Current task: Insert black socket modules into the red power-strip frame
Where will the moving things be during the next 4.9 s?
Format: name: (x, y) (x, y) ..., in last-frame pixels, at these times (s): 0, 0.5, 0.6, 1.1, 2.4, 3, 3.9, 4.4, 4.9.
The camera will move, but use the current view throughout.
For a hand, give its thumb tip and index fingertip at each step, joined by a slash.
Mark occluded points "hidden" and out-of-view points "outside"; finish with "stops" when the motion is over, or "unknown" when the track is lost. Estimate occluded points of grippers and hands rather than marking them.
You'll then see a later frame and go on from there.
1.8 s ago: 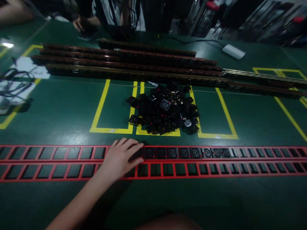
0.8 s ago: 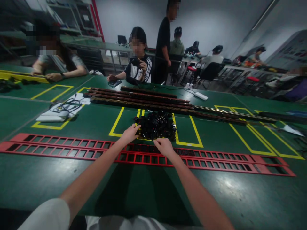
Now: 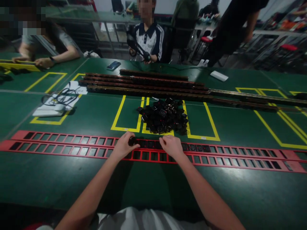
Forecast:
left hand: (138, 143)/(134, 138) (140, 141)/(137, 139) (140, 141)/(138, 139) (136, 138)/(136, 140) (144, 139)/(140, 140) stops
right hand: (161, 138)/(163, 143) (160, 138)/(163, 143) (161, 138)/(162, 144) (160, 138)/(162, 144) (161, 138)/(164, 144) (163, 134)/(159, 126) (163, 132)/(157, 127) (161, 133)/(159, 126) (162, 132)/(160, 125)

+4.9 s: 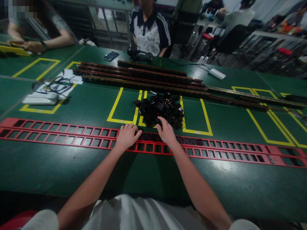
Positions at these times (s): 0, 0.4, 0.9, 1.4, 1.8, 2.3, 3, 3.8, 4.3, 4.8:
right hand: (158, 125)/(157, 118) (158, 126)/(156, 119) (157, 127)/(156, 121) (154, 129)/(156, 121) (154, 129)/(156, 122) (154, 129)/(156, 123) (154, 130)/(155, 124) stops

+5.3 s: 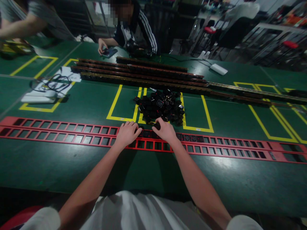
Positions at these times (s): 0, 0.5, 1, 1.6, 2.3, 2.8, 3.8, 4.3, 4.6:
black socket module: (157, 126) (157, 125) (157, 126) (152, 127) (151, 127) (143, 127) (176, 146) stops
right hand: (154, 127)/(156, 123) (154, 127)/(156, 123) (153, 127)/(156, 123) (150, 127)/(152, 124) (149, 127)/(151, 124) (142, 126)/(145, 123) (172, 147)/(172, 143) (174, 142)/(174, 146) (174, 142)/(175, 145)

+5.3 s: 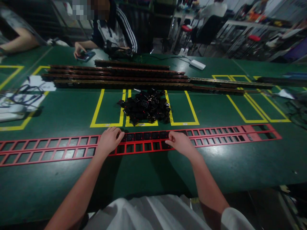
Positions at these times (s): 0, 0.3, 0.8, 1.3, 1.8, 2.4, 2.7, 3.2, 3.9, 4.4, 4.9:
black socket module: hidden hidden hidden (167, 118) (171, 118) (173, 117) (175, 123) (174, 137) (173, 143) stops
right hand: (166, 141)/(172, 141) (163, 149)/(179, 147) (167, 132)/(175, 133) (165, 120)/(167, 116) (169, 118)/(167, 114) (171, 118)/(170, 112) (173, 123)/(174, 118) (177, 137)/(177, 138) (177, 139)/(173, 140) (176, 140)/(172, 142) (177, 139)/(174, 139)

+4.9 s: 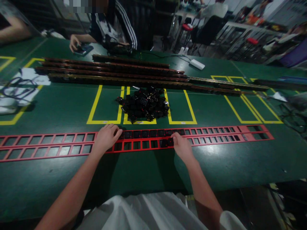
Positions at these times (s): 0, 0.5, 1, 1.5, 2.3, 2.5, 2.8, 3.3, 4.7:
black socket module: hidden hidden hidden hidden hidden hidden (130, 119) (136, 124) (154, 143)
left hand: (121, 129)/(118, 133) (121, 129)/(118, 133) (121, 129)/(118, 133) (122, 129)/(118, 133) (121, 130)/(118, 133) (122, 129)/(119, 131) (132, 121)/(129, 119) (139, 127)/(138, 120) (153, 148)/(157, 138)
right hand: (175, 137)/(172, 138) (174, 139)/(172, 138) (173, 141)/(175, 142) (169, 143)/(171, 144) (172, 144)/(174, 145) (170, 144)/(173, 144) stops

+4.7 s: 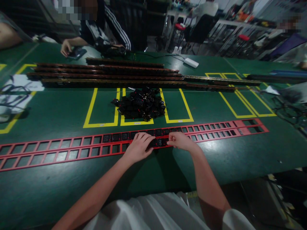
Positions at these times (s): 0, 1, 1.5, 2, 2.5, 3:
left hand: (151, 147)/(155, 138) (152, 145)/(154, 139) (149, 145)/(151, 142) (149, 145)/(151, 142) (145, 137)/(147, 135) (135, 121)/(139, 114)
right hand: (168, 143)/(171, 143) (168, 143)/(171, 143) (158, 141)/(165, 145) (153, 143)/(158, 142) (152, 141)/(158, 143) (151, 141)/(158, 143)

